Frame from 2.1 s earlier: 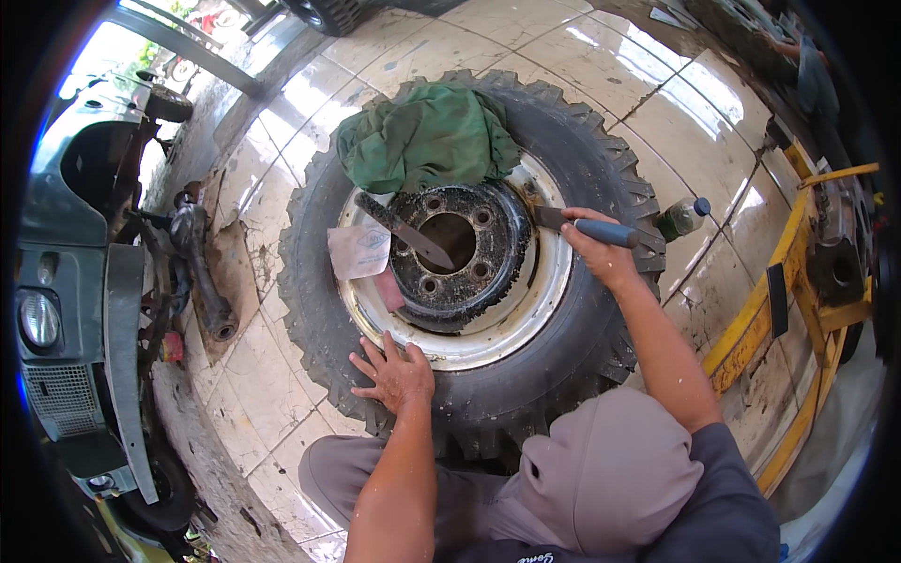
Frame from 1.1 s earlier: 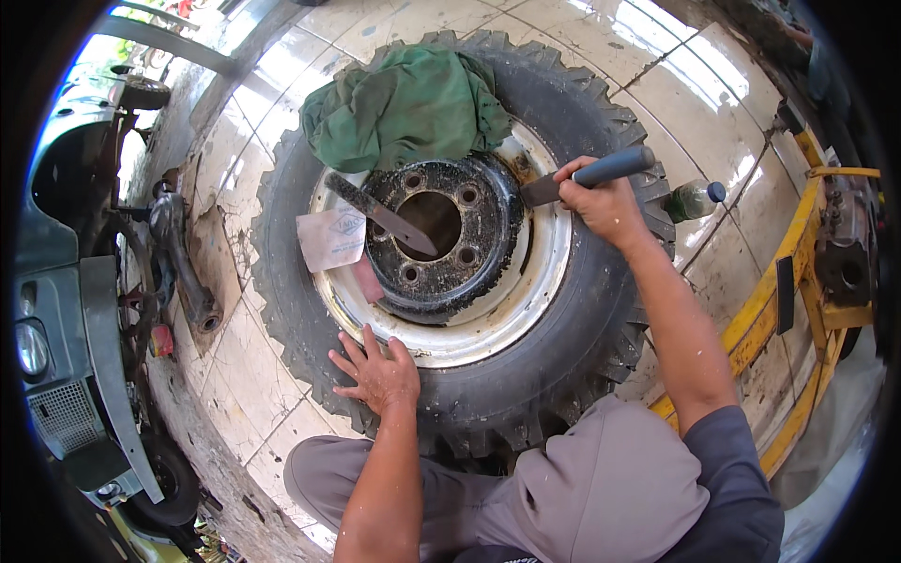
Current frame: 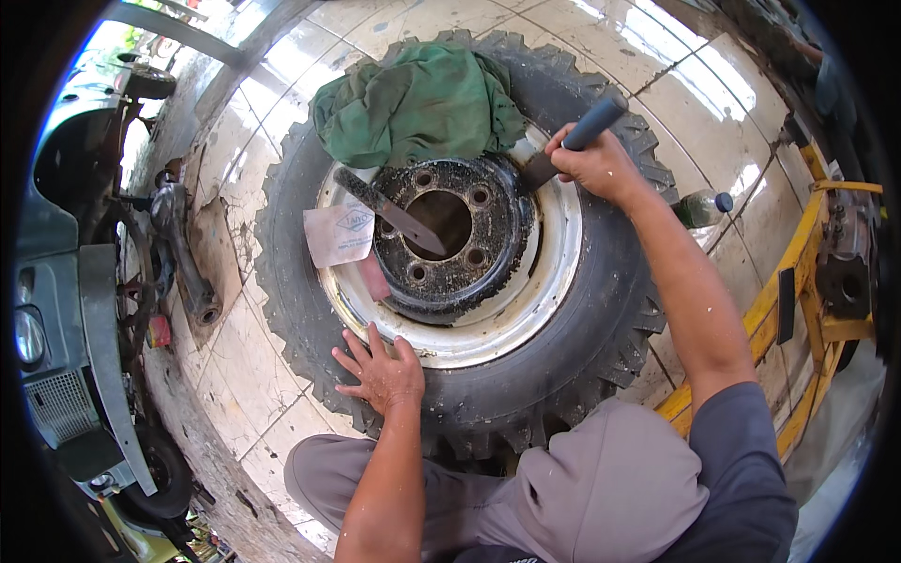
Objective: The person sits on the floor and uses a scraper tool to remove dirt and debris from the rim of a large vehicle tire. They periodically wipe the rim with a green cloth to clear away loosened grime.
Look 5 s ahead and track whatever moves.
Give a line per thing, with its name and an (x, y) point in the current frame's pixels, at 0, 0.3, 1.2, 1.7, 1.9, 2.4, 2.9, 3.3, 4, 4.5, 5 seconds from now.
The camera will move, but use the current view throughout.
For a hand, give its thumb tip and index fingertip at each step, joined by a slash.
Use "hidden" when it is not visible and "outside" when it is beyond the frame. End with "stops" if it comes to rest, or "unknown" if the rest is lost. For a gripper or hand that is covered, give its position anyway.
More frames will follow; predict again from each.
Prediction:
blue-handled metal scraper: (570, 142) (578, 183) (547, 265) (607, 237) (578, 293) (582, 264) (567, 271) (565, 246) (535, 202) (558, 212) (566, 235)
right hand: (553, 156)/(551, 153) (559, 195)/(556, 186) (548, 264)/(540, 252) (608, 261)/(597, 222) (599, 286)/(576, 265) (593, 287)/(579, 251) (570, 276)/(549, 245) (572, 265)/(553, 233) (548, 224)/(521, 195) (561, 227)/(538, 198) (557, 235)/(555, 206)

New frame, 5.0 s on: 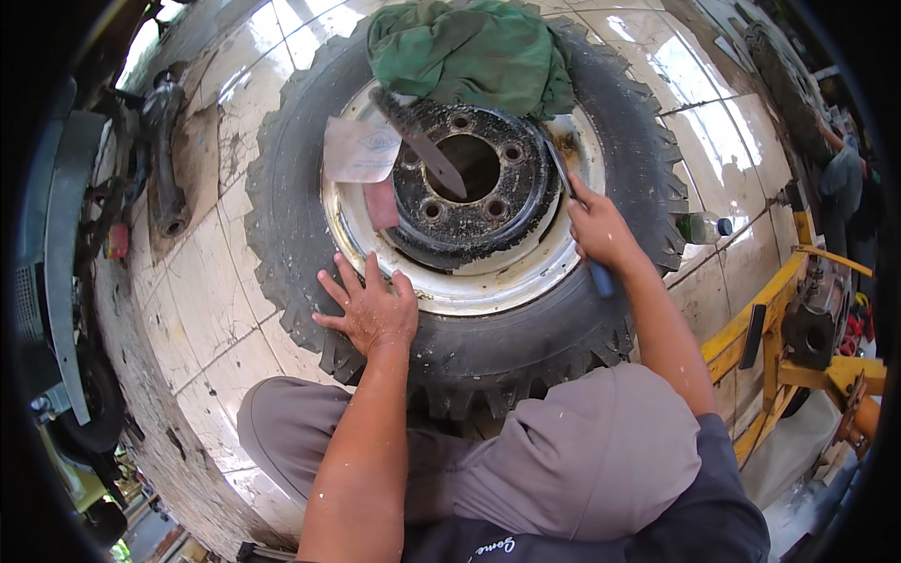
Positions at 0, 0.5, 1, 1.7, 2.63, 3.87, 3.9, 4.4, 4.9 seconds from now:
blue-handled metal scraper: (579, 215) (586, 213) (602, 244) (619, 178) (619, 176) (618, 165) (620, 166) (619, 163) (632, 162)
right hand: (573, 212)/(573, 187) (583, 210)/(582, 183) (607, 270)/(604, 229) (603, 175)/(599, 170) (599, 170)/(596, 160) (604, 162)/(599, 157) (605, 161)/(599, 155) (603, 161)/(597, 153) (610, 156)/(603, 149)

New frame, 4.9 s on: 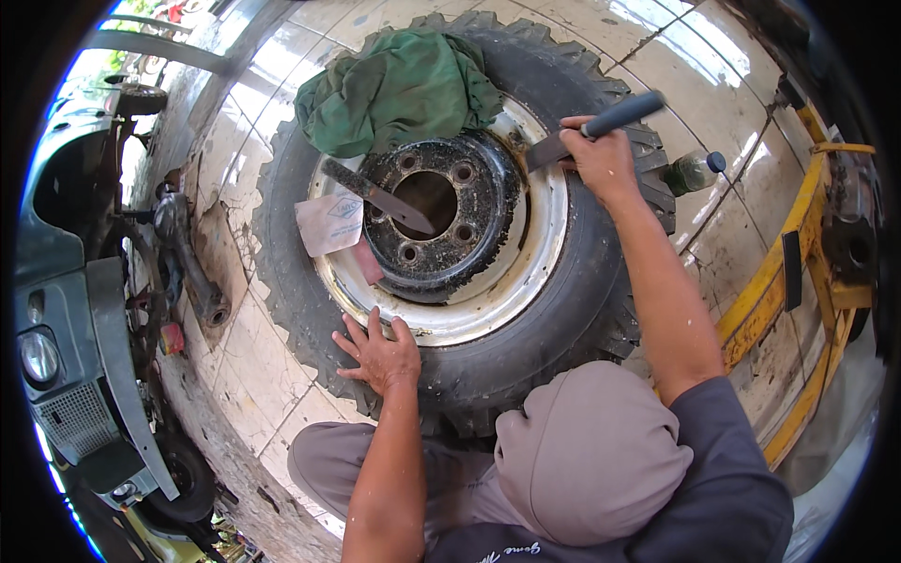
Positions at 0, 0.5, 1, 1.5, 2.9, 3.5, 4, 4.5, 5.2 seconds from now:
blue-handled metal scraper: (590, 131) (582, 132) (587, 156) (587, 187) (590, 173) (591, 161) (587, 134) (592, 132) (594, 150)
right hand: (562, 134)/(557, 129) (555, 135)/(550, 129) (565, 153)/(558, 147) (561, 180)/(557, 173) (566, 172)/(563, 158) (569, 157)/(565, 149) (563, 138)/(559, 135) (563, 138)/(560, 134) (565, 148)/(563, 143)

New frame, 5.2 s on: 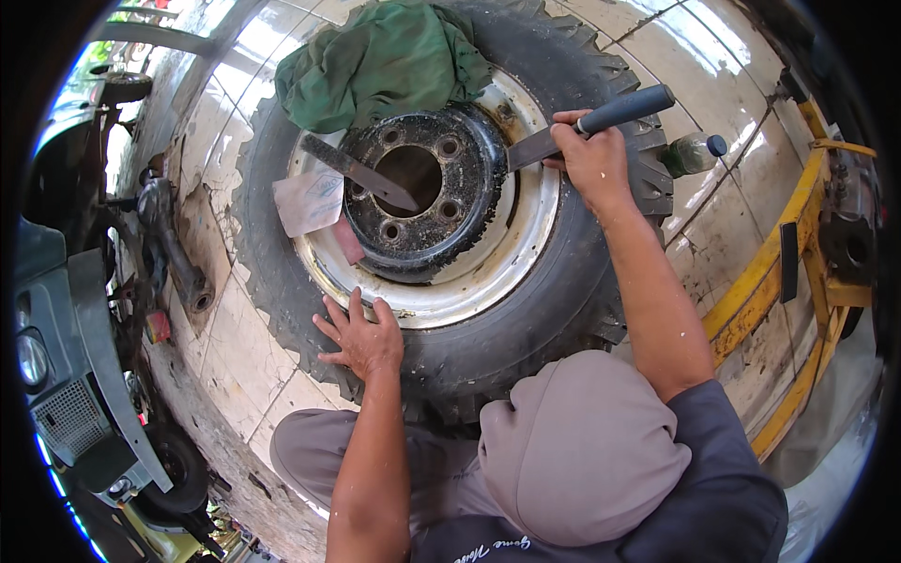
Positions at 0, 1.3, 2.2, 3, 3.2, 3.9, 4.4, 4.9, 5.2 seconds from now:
blue-handled metal scraper: (584, 127) (571, 185) (608, 148) (587, 187) (590, 186) (569, 181) (584, 194) (569, 227) (584, 175)
left hand: (376, 304)/(354, 294) (380, 304)/(359, 293) (388, 294)/(362, 280) (507, 310)/(458, 255) (551, 362)/(503, 296) (546, 354)/(501, 292) (538, 322)/(496, 273) (445, 298)/(426, 280) (444, 301)/(426, 283)
right hand: (553, 124)/(551, 120) (545, 178)/(541, 161) (596, 134)/(603, 125) (595, 159)/(592, 149) (604, 159)/(601, 157) (585, 160)/(588, 157) (604, 188)/(605, 177) (589, 240)/(580, 222) (595, 187)/(584, 160)

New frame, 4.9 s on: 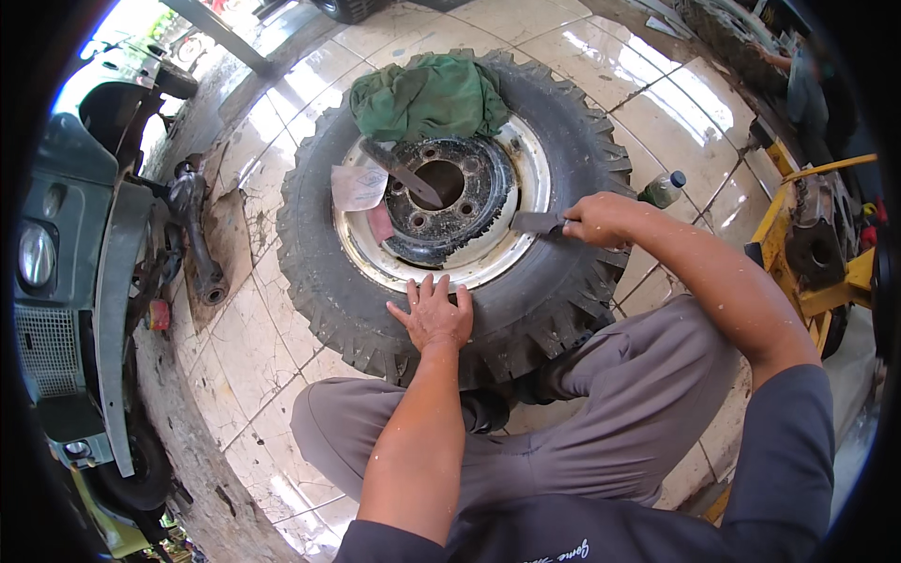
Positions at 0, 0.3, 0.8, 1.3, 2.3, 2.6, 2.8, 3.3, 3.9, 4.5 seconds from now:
blue-handled metal scraper: (565, 225) (577, 192) (567, 194) (573, 189) (563, 184) (562, 194) (559, 187) (554, 183) (558, 196) (559, 193)
right hand: (580, 231)/(573, 225) (585, 198)/(577, 183) (577, 202)/(571, 192) (576, 197)/(565, 183) (576, 197)/(563, 186) (578, 200)/(564, 190) (570, 199)/(558, 180) (552, 188)/(541, 161) (555, 196)/(544, 172) (552, 195)/(545, 172)

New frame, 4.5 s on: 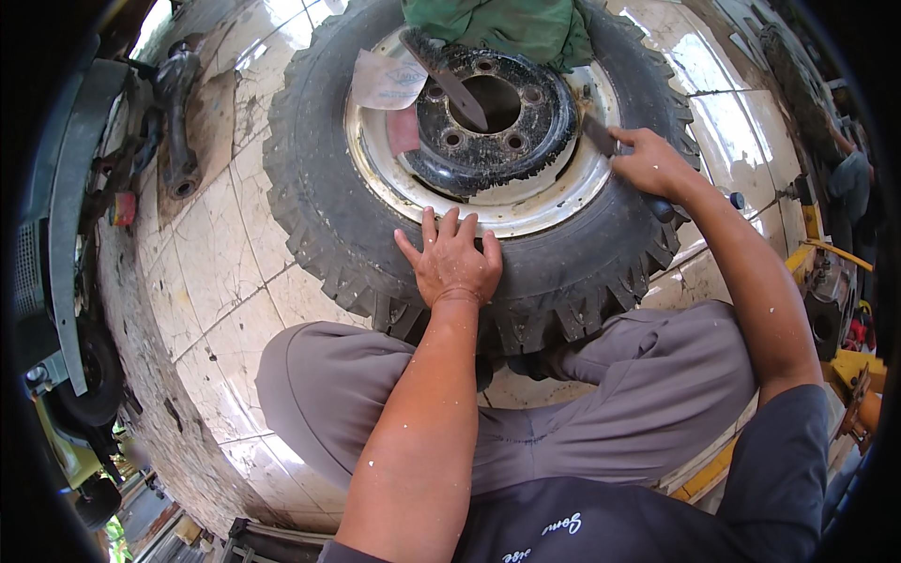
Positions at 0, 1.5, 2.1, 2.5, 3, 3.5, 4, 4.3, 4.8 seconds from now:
right hand: (620, 164)/(612, 134) (633, 169)/(618, 134) (633, 168)/(619, 135) (630, 161)/(617, 126) (632, 163)/(616, 130) (631, 164)/(615, 130) (625, 170)/(615, 139) (619, 168)/(607, 152) (617, 173)/(603, 160)

